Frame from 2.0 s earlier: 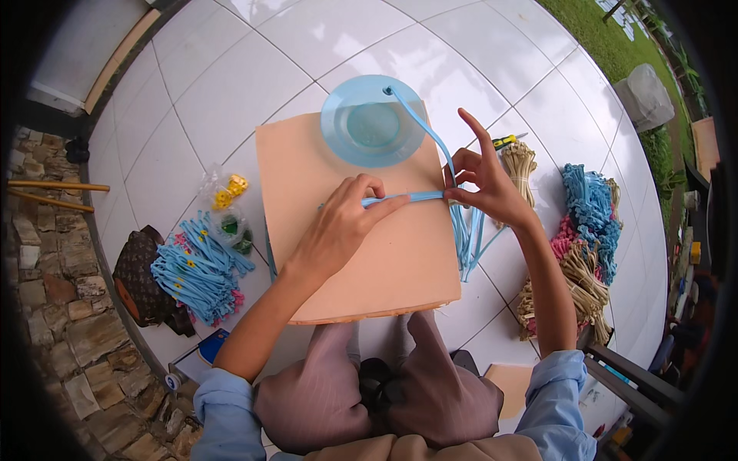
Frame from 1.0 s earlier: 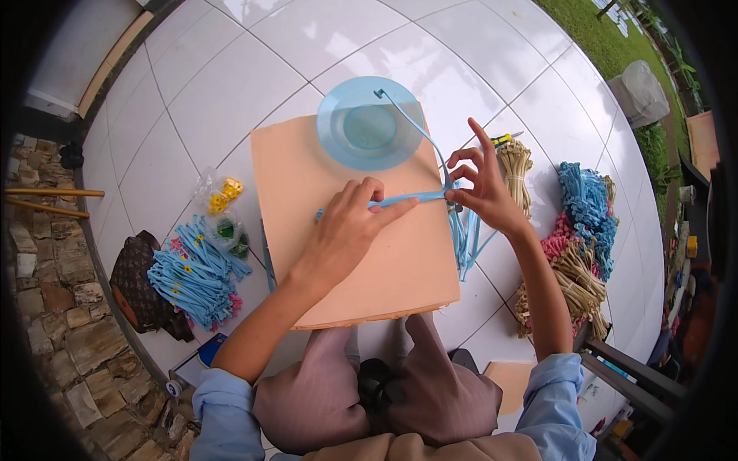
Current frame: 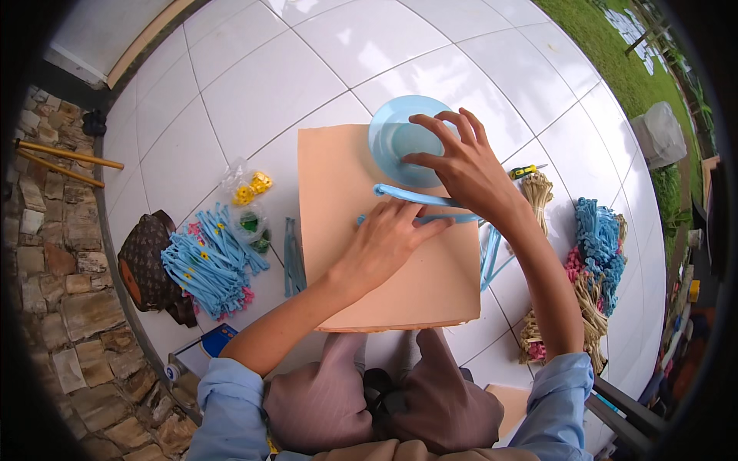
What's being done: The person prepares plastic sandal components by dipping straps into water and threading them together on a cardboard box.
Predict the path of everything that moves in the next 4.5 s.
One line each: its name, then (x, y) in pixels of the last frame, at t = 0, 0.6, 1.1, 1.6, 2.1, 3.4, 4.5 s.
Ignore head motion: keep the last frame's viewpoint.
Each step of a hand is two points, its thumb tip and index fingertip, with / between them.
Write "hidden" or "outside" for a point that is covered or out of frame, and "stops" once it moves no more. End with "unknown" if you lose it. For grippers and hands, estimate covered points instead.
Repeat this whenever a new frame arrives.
light blue sandal strap pair: (444, 209) (469, 212) (460, 210) (468, 212) (533, 305) (299, 251) hidden
left hand: (414, 232)/(450, 219) (415, 232)/(448, 221) (408, 231)/(437, 218) (408, 231)/(431, 219) (378, 328)/(388, 312) (293, 262)/(286, 247) (461, 291)/(462, 276)
right hand: (443, 167)/(415, 159) (498, 240)/(490, 220) (478, 241)/(460, 217) (486, 219)/(498, 198) (583, 301)/(643, 280) (302, 280)/(312, 259) (460, 292)/(481, 286)

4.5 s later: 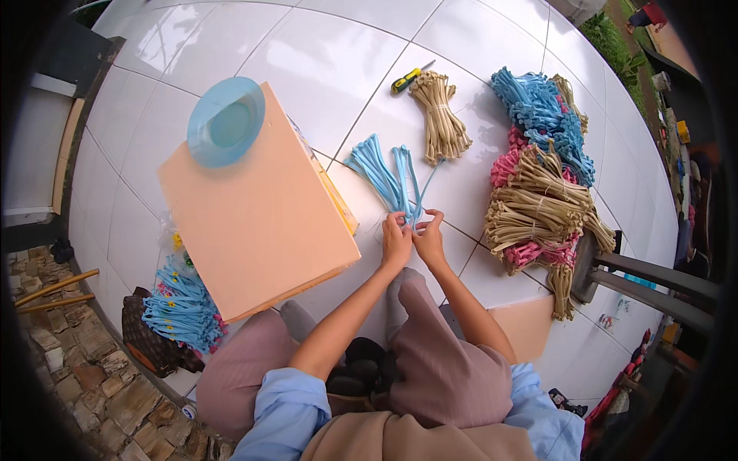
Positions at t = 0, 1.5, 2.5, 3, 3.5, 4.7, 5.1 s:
light blue sandal strap pair: (415, 198) (156, 264) (134, 304) (153, 324) (122, 289) (160, 283) (159, 262)
left hand: (408, 227)/(401, 212) (114, 267)/(127, 249) (124, 307)/(152, 314) (87, 289)/(105, 295) (128, 295)/(126, 287) (174, 279)/(146, 287) (177, 242)/(157, 265)
right hand: (408, 228)/(428, 212) (166, 223)/(240, 45) (88, 247)/(131, 85) (138, 217)/(186, 100) (83, 282)/(103, 121) (168, 281)/(309, 71) (150, 271)/(187, 142)

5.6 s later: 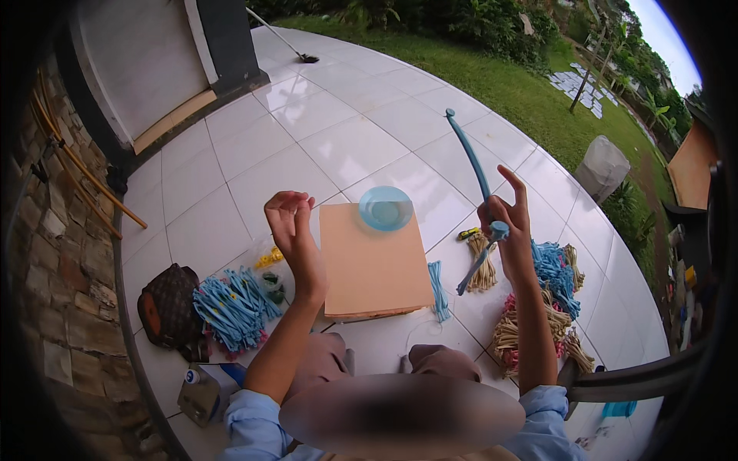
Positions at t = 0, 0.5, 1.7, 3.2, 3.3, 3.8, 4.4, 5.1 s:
light blue sandal strap pair: (490, 219) (430, 256) (419, 245) (409, 247) (410, 247) (405, 245) (415, 244) (416, 244)
left hand: (301, 202)/(295, 192) (399, 257)/(402, 247) (377, 258)/(393, 248) stops
right hand: (490, 194)/(498, 170) (429, 263)/(424, 229) (426, 258)/(430, 225) (413, 242)/(385, 221) (414, 242)/(385, 221) (409, 244)/(398, 226) (425, 257)/(418, 239) (422, 260)/(414, 242)

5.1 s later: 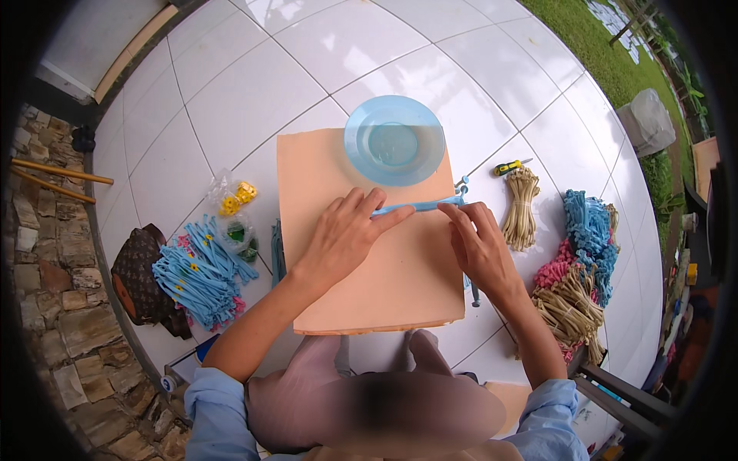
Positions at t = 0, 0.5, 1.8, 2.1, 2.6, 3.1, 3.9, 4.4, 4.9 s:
light blue sandal strap pair: (444, 204) (454, 199) (285, 425) hidden outside (354, 456) (561, 440) (492, 230) (462, 218)
left hand: (372, 224)/(409, 209) (375, 225)/(410, 213) (266, 399)/outside unknown
right hand: (451, 230)/(442, 204) (468, 211)/(464, 178) unknown

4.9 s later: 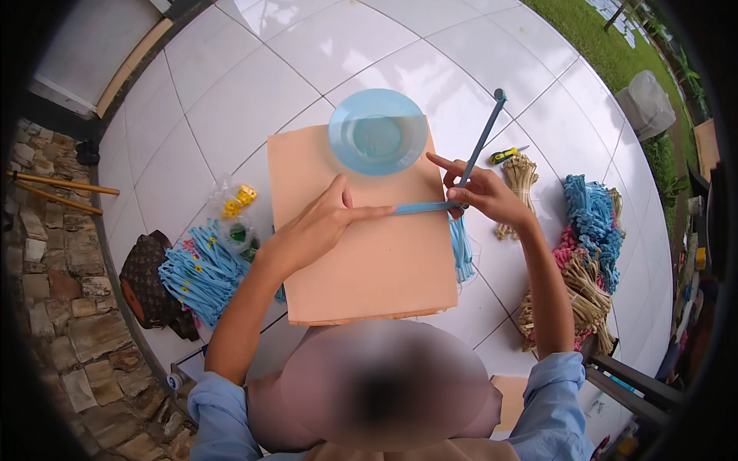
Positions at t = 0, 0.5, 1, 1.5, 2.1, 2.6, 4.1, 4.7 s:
light blue sandal strap pair: (450, 205) (446, 203) (444, 201) (440, 201) (442, 199) (443, 200) (208, 271) (266, 263)
left hand: (351, 225)/(390, 213) (350, 226)/(391, 214) (374, 221)/(396, 204) (378, 222)/(413, 208) (380, 224)/(403, 211) (379, 223)/(401, 211) (153, 275)/(152, 267) (260, 235)/(251, 227)
right hand: (446, 193)/(430, 160) (439, 189)/(431, 152) (443, 186)/(457, 139) (443, 190)/(458, 146) (445, 201)/(423, 204) (446, 194)/(451, 172) (234, 292)/(249, 246) (284, 283)/(295, 246)

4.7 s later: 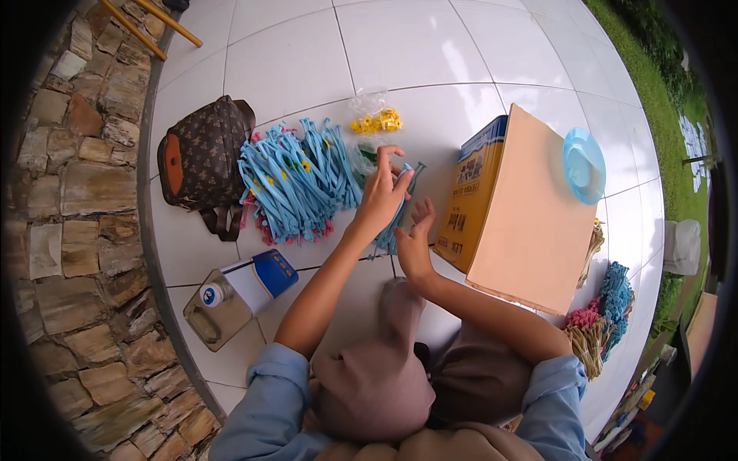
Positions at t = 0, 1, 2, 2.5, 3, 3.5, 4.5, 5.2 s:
bunch of light blue sandal straps: (566, 275) (566, 275) (621, 284) (632, 291) (613, 291) (617, 294) (567, 295) (567, 295)
light blue sandal strap pair: hidden hidden (534, 265) (581, 296) (589, 290) (564, 286) (699, 257) (623, 247)
left hand: (412, 171)/(402, 157) (560, 309)/(565, 300) (516, 285)/(518, 273) (600, 270)/(589, 249) (592, 294)/(595, 269) (568, 288)/(571, 270) (680, 289)/(677, 270) (617, 255)/(601, 215)
right hand: (396, 229)/(425, 198) (568, 289)/(571, 279) (615, 284)/(624, 280) (646, 307)/(652, 301) (616, 286)/(614, 271) (618, 288)/(617, 276) (671, 304)/(693, 285) (619, 284)/(650, 248)

